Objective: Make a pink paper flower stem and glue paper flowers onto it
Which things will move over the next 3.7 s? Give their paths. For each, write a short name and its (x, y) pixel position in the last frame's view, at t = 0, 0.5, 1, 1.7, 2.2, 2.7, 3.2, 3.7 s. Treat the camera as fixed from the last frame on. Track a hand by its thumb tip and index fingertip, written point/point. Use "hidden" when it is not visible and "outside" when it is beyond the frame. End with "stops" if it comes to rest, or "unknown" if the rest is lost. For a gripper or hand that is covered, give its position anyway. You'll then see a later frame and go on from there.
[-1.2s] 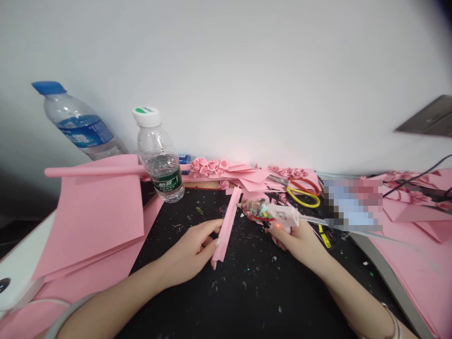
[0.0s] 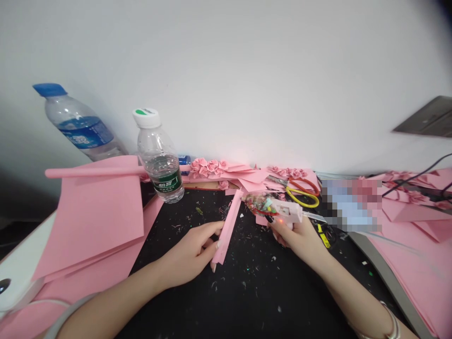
hot glue gun: (273, 208) (271, 211) (270, 210) (270, 211) (269, 212) (270, 210) (268, 215) (264, 222)
right hand: (270, 219)/(278, 231) (268, 223)/(276, 232) (267, 221)/(273, 229) (268, 223)/(274, 230) (267, 224)/(274, 230) (269, 223)/(276, 229) (269, 229)/(276, 234) (266, 235)/(273, 240)

